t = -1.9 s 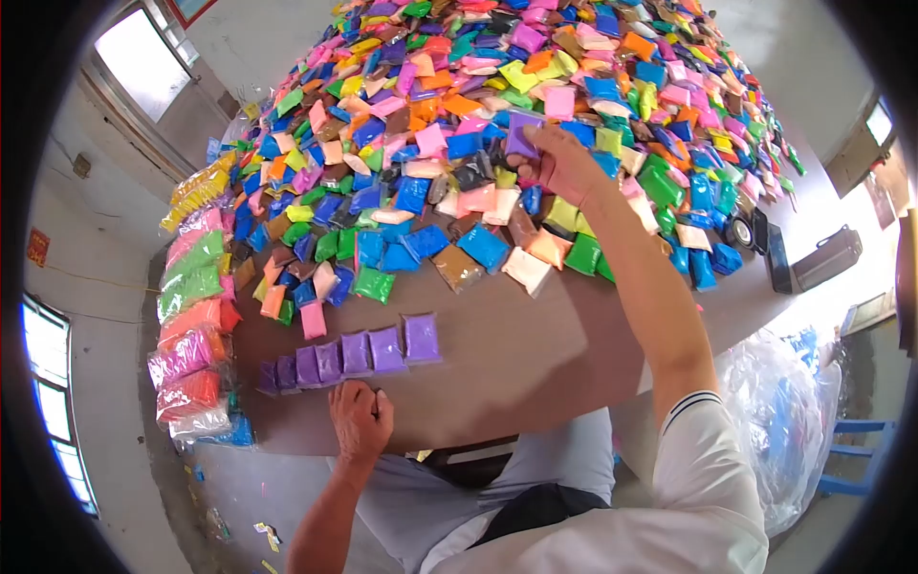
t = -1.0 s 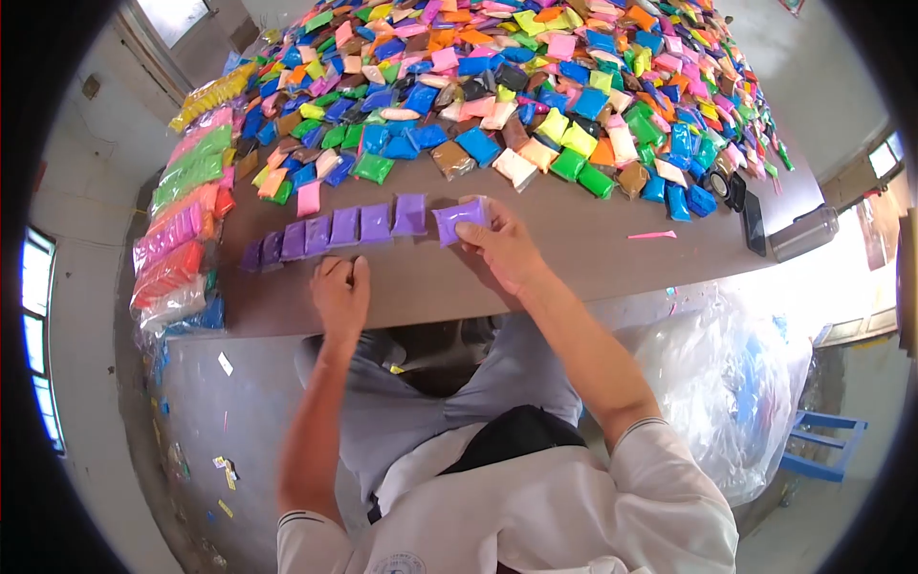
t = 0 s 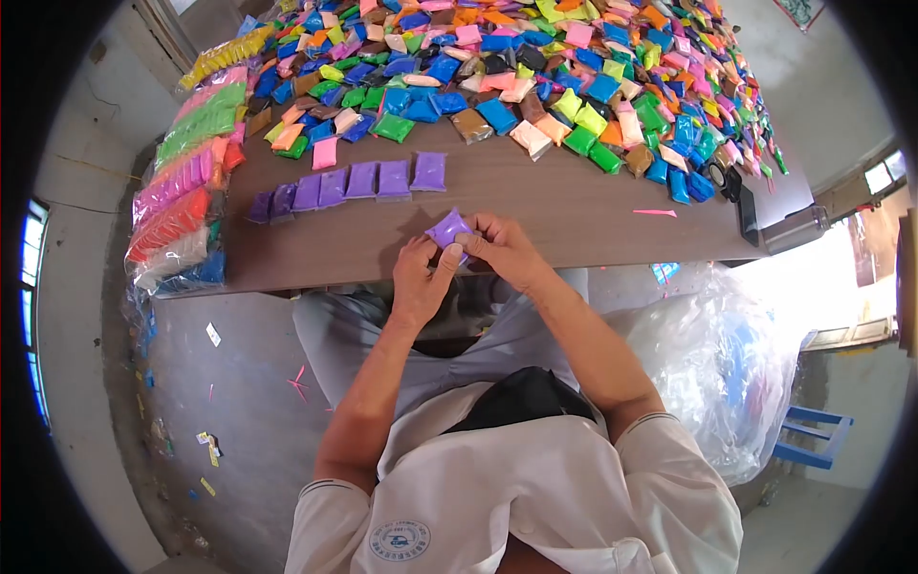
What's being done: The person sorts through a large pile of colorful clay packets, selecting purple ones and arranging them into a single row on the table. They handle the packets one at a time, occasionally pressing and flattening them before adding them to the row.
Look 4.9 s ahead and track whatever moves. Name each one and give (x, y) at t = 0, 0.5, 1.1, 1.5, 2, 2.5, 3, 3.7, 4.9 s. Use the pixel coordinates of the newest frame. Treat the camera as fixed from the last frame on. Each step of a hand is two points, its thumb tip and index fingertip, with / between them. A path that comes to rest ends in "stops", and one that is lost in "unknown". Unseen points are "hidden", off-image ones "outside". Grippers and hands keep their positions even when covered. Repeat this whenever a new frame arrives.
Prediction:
purple clay packet: (450, 232) (452, 236) (454, 242) (467, 196) (467, 165) hidden hidden hidden (461, 177)
left hand: (459, 248)/(450, 254) (464, 256)/(453, 256) (465, 262)/(454, 254) (454, 255)/(453, 261) (458, 261)/(451, 271) (462, 264)/(453, 271) (464, 268)/(455, 275) (466, 270)/(456, 279) (472, 270)/(460, 275)
right hand: (458, 237)/(453, 238) (461, 238)/(453, 232) (451, 243)/(447, 240) (465, 191)/(474, 189) (460, 157)/(471, 132) (422, 186)/(424, 156) (423, 187)/(424, 159) (452, 161)/(460, 141) (454, 57)/(463, 52)

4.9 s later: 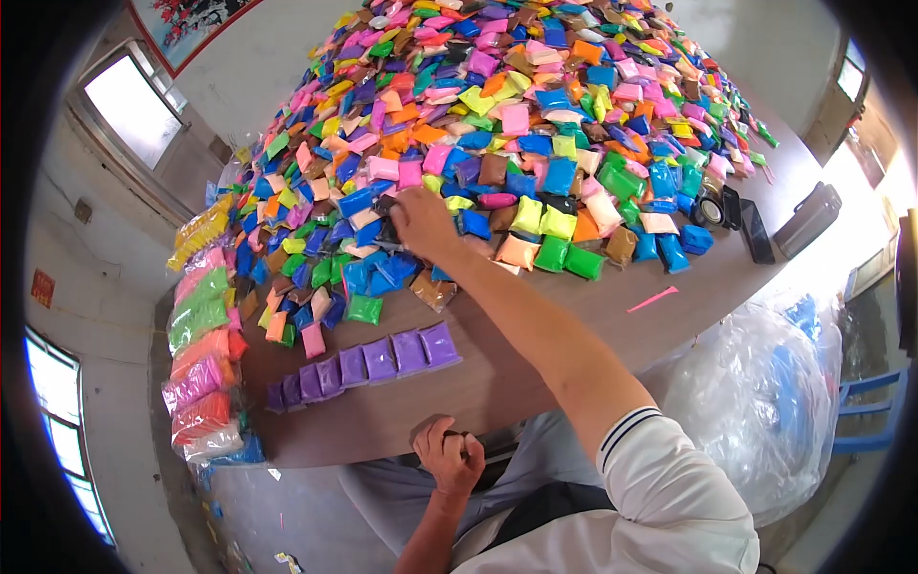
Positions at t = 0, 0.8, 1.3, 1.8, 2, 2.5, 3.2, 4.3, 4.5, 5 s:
purple clay packet: hidden hidden (432, 114) (470, 202) (508, 281) (508, 384) (439, 494) (440, 489) stops
right hand: (391, 213)/(399, 201) (439, 127)/(433, 102) (432, 124)/(432, 115) (485, 212)/(481, 190) (505, 280)/(493, 261) (495, 337)/(492, 334) (467, 436)/(464, 421) (463, 425)/(457, 419) stops

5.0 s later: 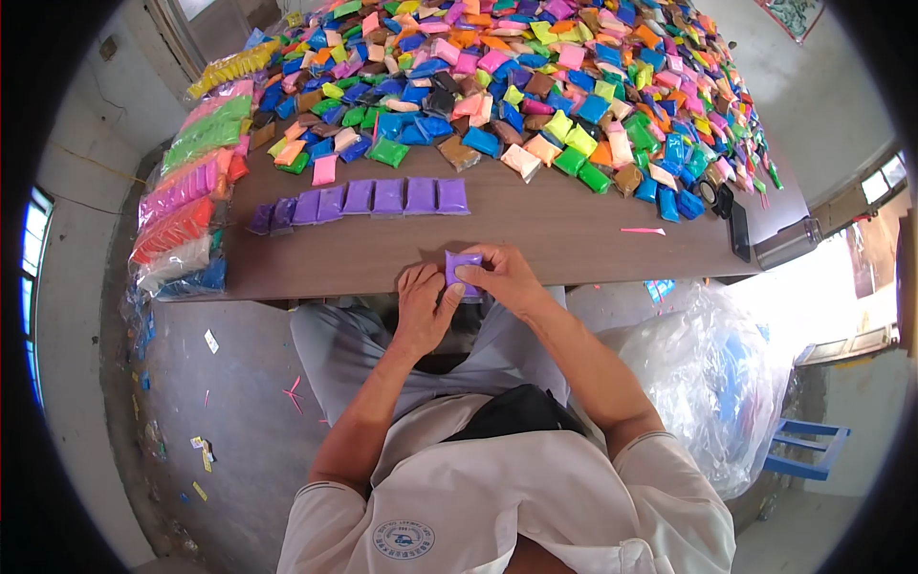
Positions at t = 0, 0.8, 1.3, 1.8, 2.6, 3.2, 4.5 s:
purple clay packet: (463, 273) (488, 197) (485, 198) (484, 195) stops
left hand: (462, 288)/(450, 284) (457, 292)/(450, 296) (458, 297)/(451, 298) (460, 301)/(451, 303) (458, 311)/(447, 312) stops
right hand: (458, 273)/(453, 262) (488, 196)/(492, 169) (484, 199)/(491, 193) (483, 197)/(489, 194) (414, 200)/(420, 167) (362, 215)/(370, 171) (363, 173)/(371, 147)

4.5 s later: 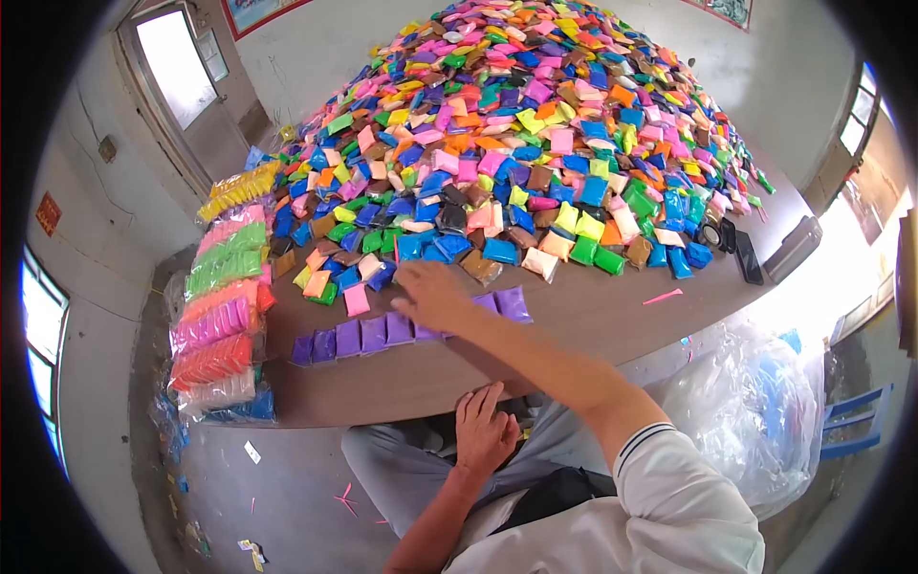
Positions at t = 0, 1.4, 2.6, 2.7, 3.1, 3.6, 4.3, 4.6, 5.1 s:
purple clay packet: hidden hidden (457, 123) (465, 117) (518, 225) (548, 287) (501, 351) stops
left hand: (510, 419)/(501, 424) (428, 372)/(423, 380) (429, 371)/(425, 376) (428, 370)/(423, 378) (431, 359)/(426, 370) (490, 356)/(483, 366) (504, 370)/(494, 370) (507, 372)/(500, 366) (509, 375)/(502, 369)
right hand: (398, 304)/(400, 277) (458, 140)/(453, 124) (456, 127)/(459, 122) (468, 119)/(467, 120) (538, 224)/(517, 223) (552, 288)/(553, 256) (512, 358)/(511, 358) (506, 352)/(497, 351) (501, 356)/(497, 353)

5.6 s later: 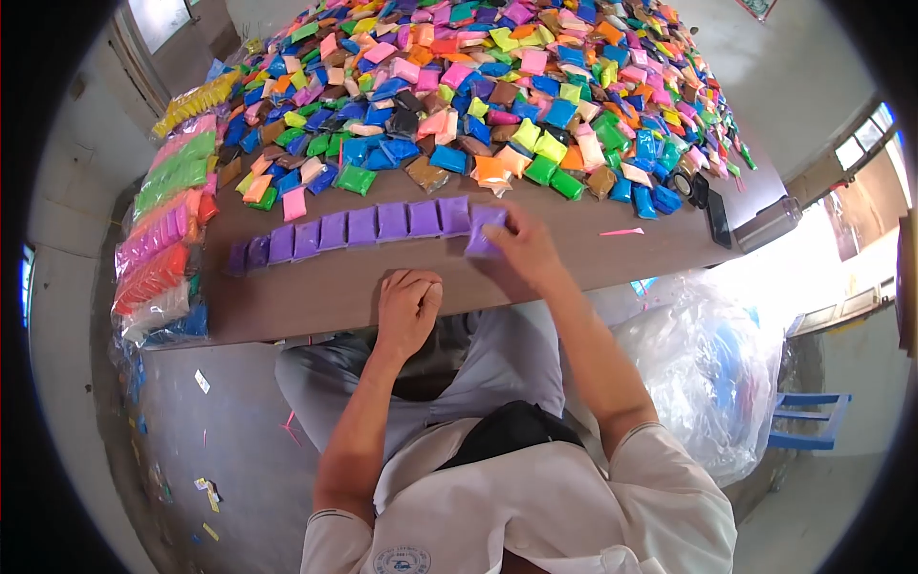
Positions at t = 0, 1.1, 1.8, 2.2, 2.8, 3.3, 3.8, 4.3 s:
right hand: (486, 230)/(492, 206) (475, 176)/(472, 146) (501, 110)/(505, 100) (509, 124)/(512, 114) (495, 107)/(493, 104) (401, 51)/(401, 41) (374, 48)/(380, 40) (406, 46)/(414, 36)

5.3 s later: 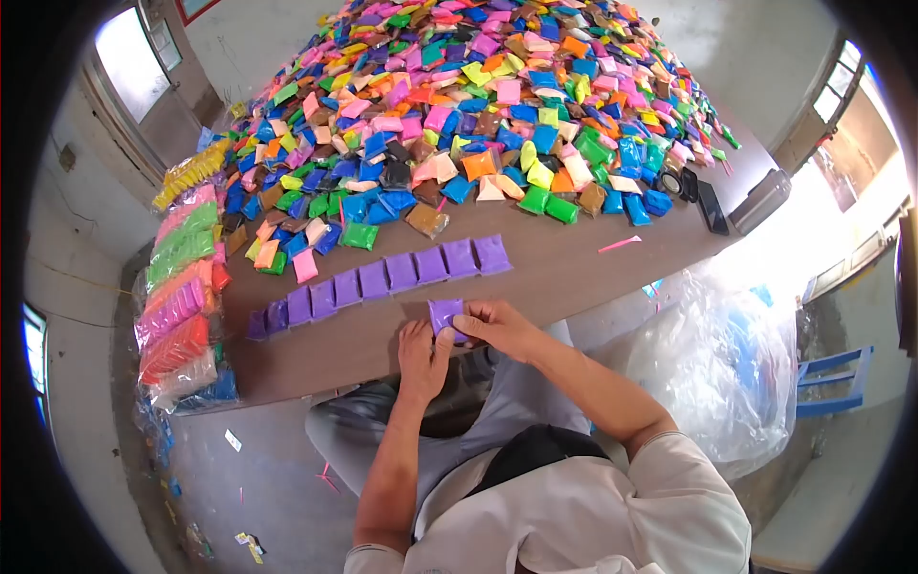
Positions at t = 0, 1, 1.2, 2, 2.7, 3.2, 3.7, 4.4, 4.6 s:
purple clay packet: (448, 319) (448, 315) (463, 318) (452, 325) (543, 261) (524, 244) (519, 249) (527, 248) (529, 247)
left hand: (451, 332)/(444, 330) (449, 324)/(453, 339) (449, 326)/(451, 329) (439, 330)/(440, 330) (463, 339)/(453, 347) stops
right hand: (457, 322)/(452, 326) (463, 309)/(444, 305) (467, 313)/(447, 309) (451, 326)/(448, 324) (546, 264)/(546, 249) (531, 243)/(538, 241) (520, 255)/(524, 248) (545, 240)/(545, 240) (544, 241)/(545, 242)

